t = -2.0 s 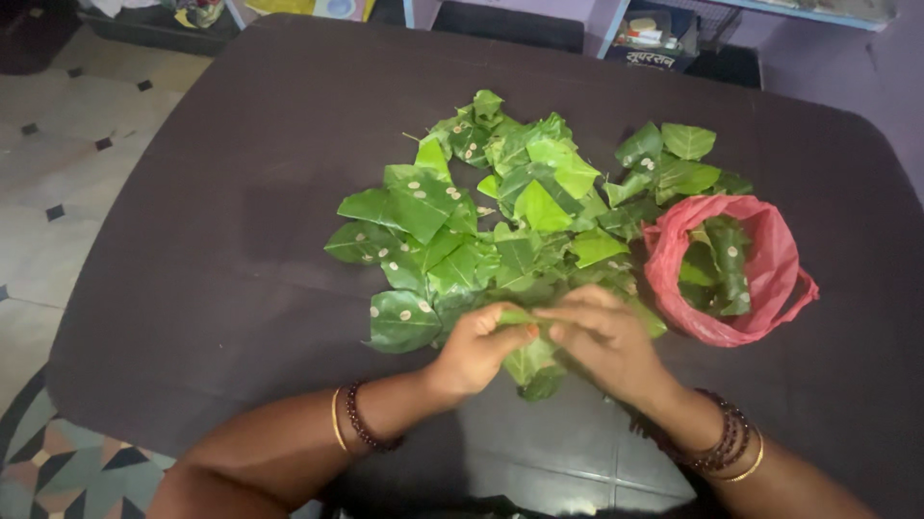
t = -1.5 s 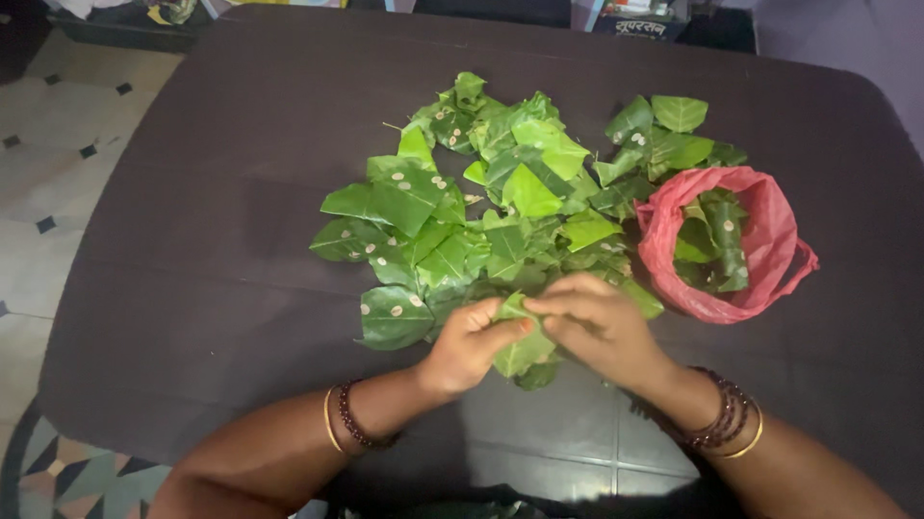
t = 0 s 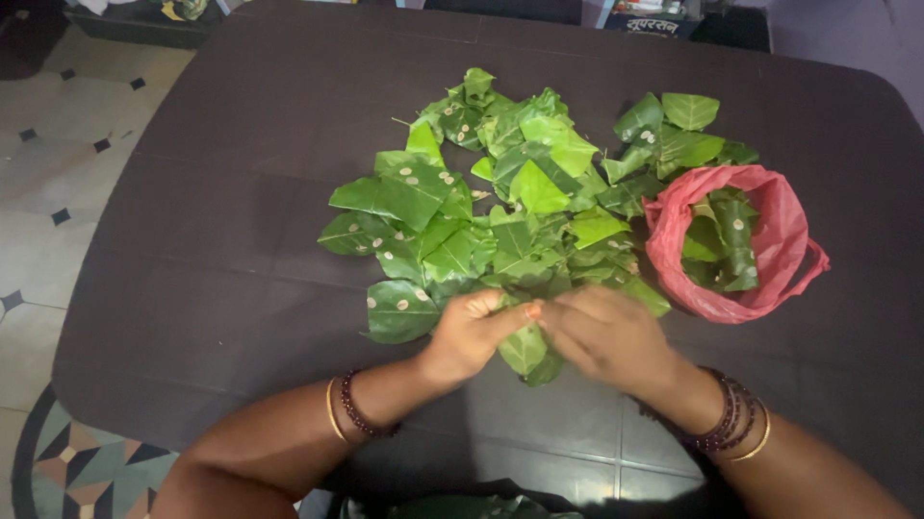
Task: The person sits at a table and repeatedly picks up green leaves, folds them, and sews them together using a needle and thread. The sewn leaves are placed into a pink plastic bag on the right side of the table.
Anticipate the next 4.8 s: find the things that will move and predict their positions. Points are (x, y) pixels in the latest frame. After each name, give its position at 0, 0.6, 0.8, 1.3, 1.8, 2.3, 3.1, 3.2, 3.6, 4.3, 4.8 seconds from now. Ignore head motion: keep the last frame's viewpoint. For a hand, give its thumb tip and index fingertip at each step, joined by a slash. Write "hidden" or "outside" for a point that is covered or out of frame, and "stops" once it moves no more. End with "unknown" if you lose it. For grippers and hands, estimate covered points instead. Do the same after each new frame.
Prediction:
pale green veined leaf: (523, 343) (521, 329) (518, 323) (515, 315) (518, 307) (511, 293) (523, 291) (620, 303) (746, 211) hidden hidden
left hand: (529, 312)/(536, 316) (524, 299)/(528, 307) (523, 299)/(528, 299) (521, 304)/(534, 312) (528, 304)/(536, 316) (526, 302)/(539, 305) (526, 303)/(535, 314) (527, 318)/(543, 305) (546, 348)/(557, 330) (528, 321)/(538, 305) (524, 312)/(536, 296)
right hand: (548, 330)/(544, 311) (544, 317)/(543, 306) (542, 309)/(539, 296) (547, 316)/(543, 307) (548, 328)/(546, 310) (552, 322)/(541, 299) (547, 322)/(551, 301) (596, 300)/(600, 284) (768, 219)/(771, 216) (673, 235)/(678, 236) (601, 282)/(584, 253)

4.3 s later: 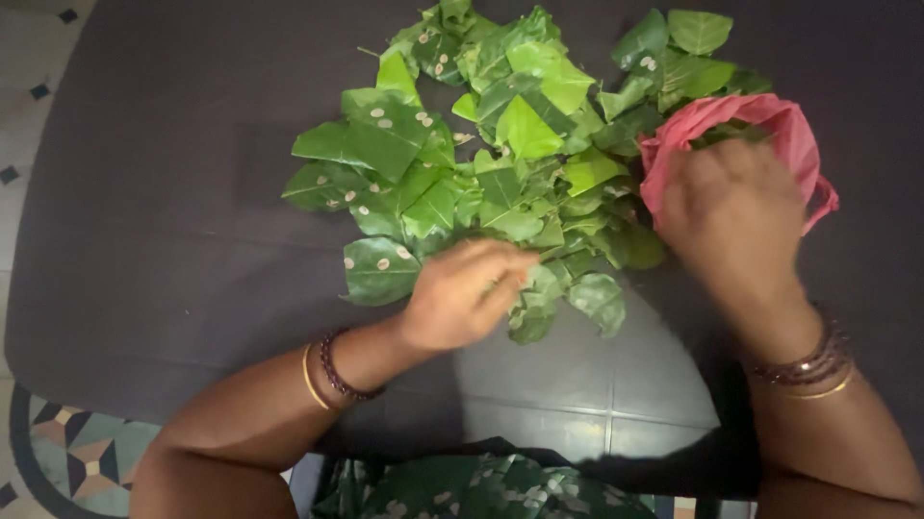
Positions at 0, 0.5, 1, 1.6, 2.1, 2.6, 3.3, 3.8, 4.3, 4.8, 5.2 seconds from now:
glossy green spotted leaf: hidden hidden (568, 239) (531, 285) (527, 290) (519, 280) (514, 262) (506, 253) (522, 255) hidden hidden
light green pointed leaf: hidden hidden hidden hidden (614, 208) (614, 208) (614, 208) (614, 208) (614, 208) (614, 208) (582, 234)
left hand: (518, 275)/(529, 258) (513, 265)/(527, 248) (525, 269)/(520, 217) (525, 289)/(523, 285) (526, 281)/(531, 275) (523, 269)/(536, 277) (517, 259)/(531, 268) (514, 259)/(523, 270) (519, 269)/(531, 268) (517, 271)/(529, 255) (520, 273)/(532, 258)
right hand: (680, 173)/(686, 174) (598, 228)/(579, 197) (602, 218)/(597, 223) (548, 271)/(531, 258) (545, 273)/(536, 263) (549, 282)/(538, 266) (538, 273)/(538, 254) (537, 265)/(532, 252) (544, 274)/(549, 260) (712, 143)/(704, 144) (627, 229)/(649, 201)

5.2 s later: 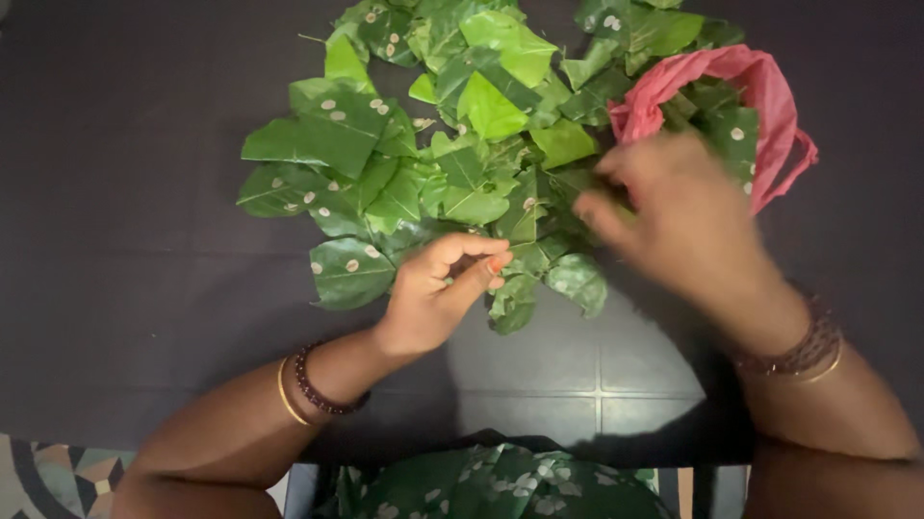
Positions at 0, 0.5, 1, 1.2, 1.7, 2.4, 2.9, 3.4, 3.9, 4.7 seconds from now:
light green pointed leaf: (550, 219) (507, 262) (498, 300) (510, 293) (495, 291) (486, 270) (483, 259) (475, 251) (483, 246) (779, 81)
left hand: (491, 265)/(502, 247) (506, 276)/(516, 256) (503, 281)/(510, 281) (512, 296)/(516, 281) (494, 267)/(507, 267) (490, 258)/(503, 257) (487, 256)/(502, 257) (489, 257)/(501, 265) (482, 258)/(494, 257) (496, 274)/(508, 253)
right hand: (596, 209)/(616, 178) (540, 260)/(526, 210) (519, 278)/(498, 260) (514, 271)/(500, 243) (514, 280)/(504, 260) (511, 276)/(506, 260) (514, 266)/(511, 248) (512, 269)/(515, 251) (511, 261)/(501, 235) (809, 86)/(803, 81)

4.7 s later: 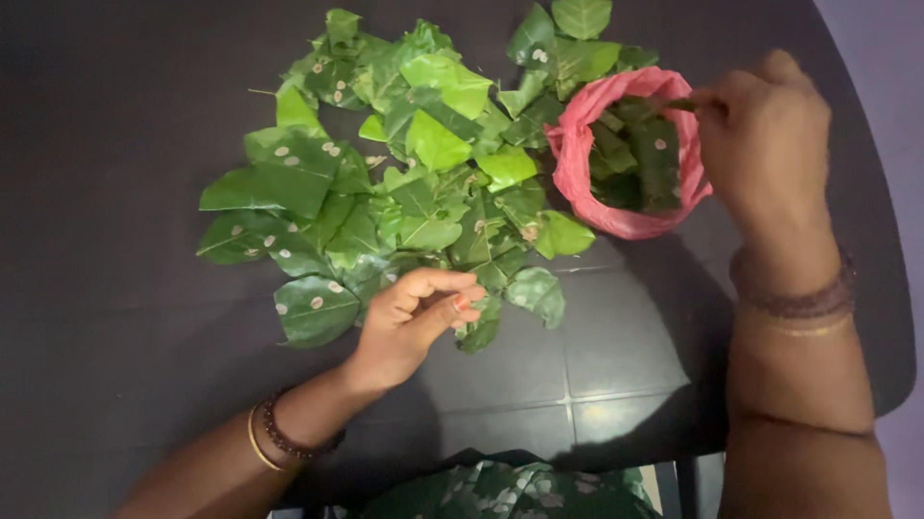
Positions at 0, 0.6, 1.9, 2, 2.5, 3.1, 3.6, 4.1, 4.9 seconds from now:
green leaf with white spots: hidden hidden (458, 328) (459, 326) (458, 320) (464, 327) (466, 324) (458, 321) (456, 303)
left hand: (457, 301)/(467, 280) (468, 310)/(475, 288) (458, 304)/(463, 299) (457, 308)/(465, 294) (455, 312)/(457, 301) (455, 300)/(442, 322) (451, 295)/(440, 319) (447, 289)/(450, 306) (447, 284)/(458, 286)
right hand: (709, 107)/(703, 104) (662, 120)/(660, 111) (476, 297)/(461, 286) (475, 294)/(465, 284) (469, 290)/(464, 274) (470, 297)/(462, 294) (473, 296)/(463, 289) (467, 300)/(459, 287) (467, 287)/(458, 280)

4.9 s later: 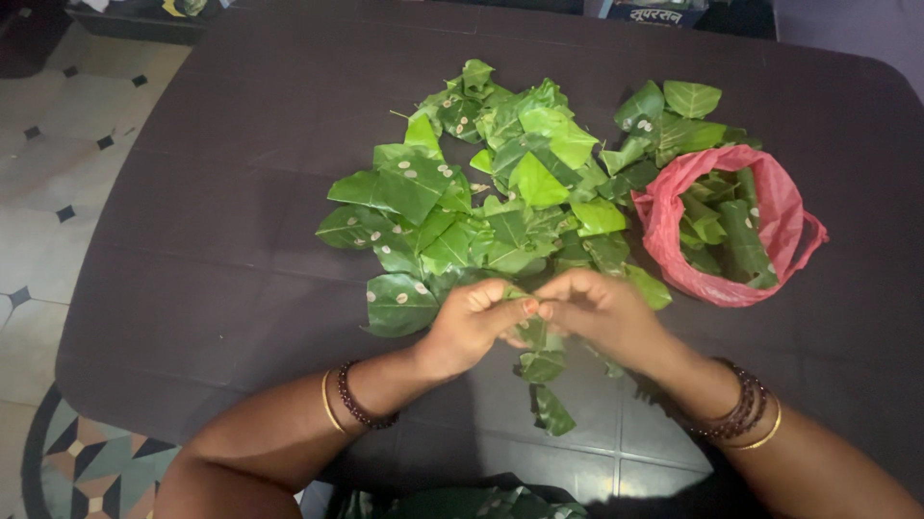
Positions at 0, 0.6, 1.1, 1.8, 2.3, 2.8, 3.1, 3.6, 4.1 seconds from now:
green leaf with white spots: (531, 323) (531, 314) (534, 313) (542, 310) (552, 291) hidden hidden hidden hidden
small dark green leaf piece: (550, 411) (550, 411) (550, 411) (550, 411) (550, 411) (550, 411) (550, 411) (563, 394) (532, 316)
left hand: (527, 304)/(535, 309) (524, 300)/(531, 305) (525, 302)/(533, 313) (524, 302)/(533, 297) (532, 321)/(540, 282) (534, 351)/(553, 319) (520, 334)/(554, 302) (552, 406)/(572, 387) (529, 308)/(534, 302)
right hand: (545, 311)/(537, 303) (551, 305)/(540, 299) (549, 311)/(555, 306) (553, 306)/(548, 301) (575, 301)/(573, 280) (692, 214)/(695, 211) (680, 221)/(688, 215) (623, 245)/(638, 232) (541, 342)/(547, 303)

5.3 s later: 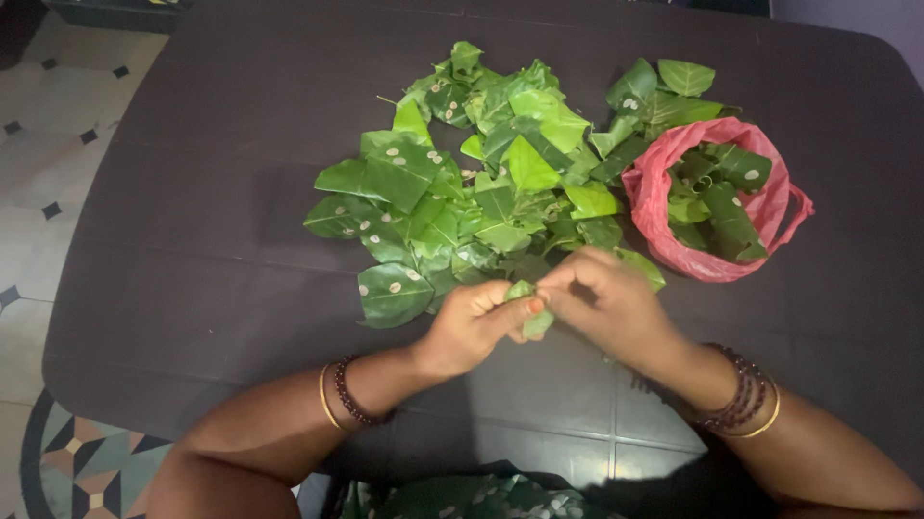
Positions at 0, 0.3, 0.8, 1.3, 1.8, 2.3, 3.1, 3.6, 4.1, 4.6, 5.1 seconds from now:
small dark green leaf piece: (531, 311) (522, 311) (522, 308) (513, 296) (516, 292) (611, 269) hidden hidden hidden hidden hidden
bright lime green leaf piece: (591, 200) (591, 200) (591, 200) (591, 200) (591, 200) (591, 200) (591, 200) (581, 204) (546, 276) (531, 298) (536, 312)
left hand: (529, 307)/(540, 311) (521, 298)/(533, 311) (526, 304)/(533, 313) (525, 303)/(532, 314) (523, 300)/(530, 311) (522, 303)/(532, 301) (521, 305)/(533, 295) (526, 310)/(536, 296) (525, 304)/(526, 267) (519, 302)/(526, 286) (520, 310)/(530, 307)
right hand: (546, 298)/(549, 285) (547, 312)/(543, 294) (540, 314)/(544, 299) (541, 308)/(544, 295) (543, 307)/(545, 291) (584, 279)/(585, 274) (672, 205)/(671, 199) (612, 223)/(608, 207) (562, 292)/(556, 294) (567, 277)/(570, 266) (552, 285)/(545, 269)

